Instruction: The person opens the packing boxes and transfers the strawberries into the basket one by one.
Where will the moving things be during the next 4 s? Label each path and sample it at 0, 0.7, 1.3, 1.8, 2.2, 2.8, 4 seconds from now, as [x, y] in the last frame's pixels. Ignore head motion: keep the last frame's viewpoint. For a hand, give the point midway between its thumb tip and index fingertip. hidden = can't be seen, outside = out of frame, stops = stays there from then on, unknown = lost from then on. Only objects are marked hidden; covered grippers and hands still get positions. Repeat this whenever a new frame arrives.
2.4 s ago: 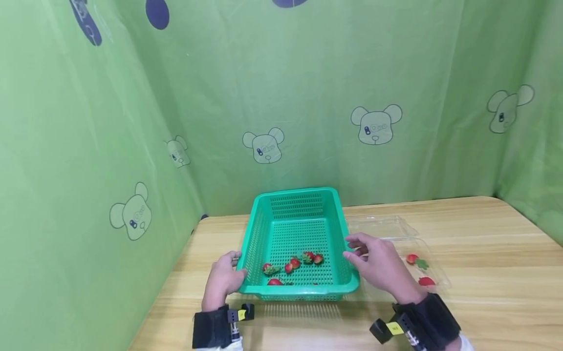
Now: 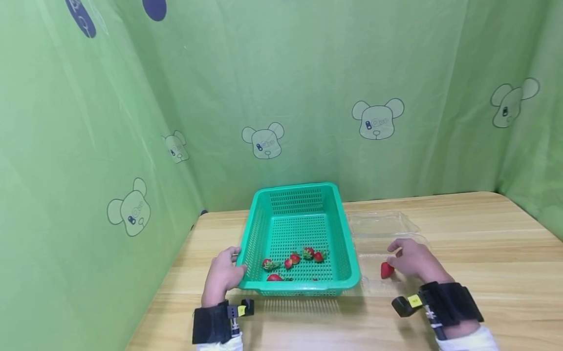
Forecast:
large red strawberry: [387, 270] [390, 280] [388, 275] [386, 271] [382, 265] [379, 259] [369, 250]
right hand: [401, 254] [396, 267] unknown

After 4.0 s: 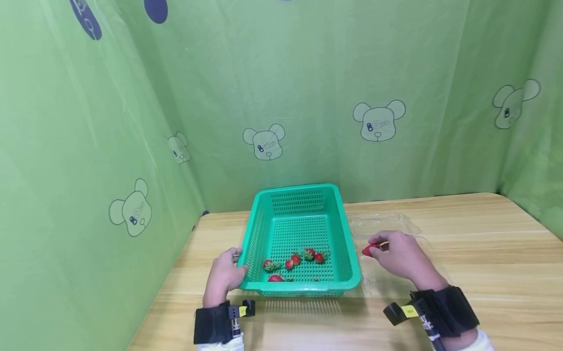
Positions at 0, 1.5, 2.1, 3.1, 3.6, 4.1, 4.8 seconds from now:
large red strawberry: [369, 251] [345, 248] [293, 268] stops
small strawberry with green leaves: hidden [415, 258] [415, 258] hidden hidden [388, 263] [385, 259]
right hand: [380, 247] [358, 246] [357, 244] [405, 245] [404, 253] [400, 266] [396, 263]

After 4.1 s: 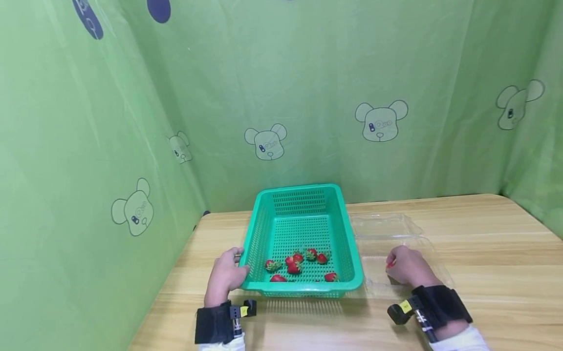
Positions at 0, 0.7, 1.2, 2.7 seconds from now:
small strawberry with green leaves: [391, 264] [387, 260] [386, 255] [370, 246]
right hand: [402, 267] [398, 264] [394, 258] [377, 247]

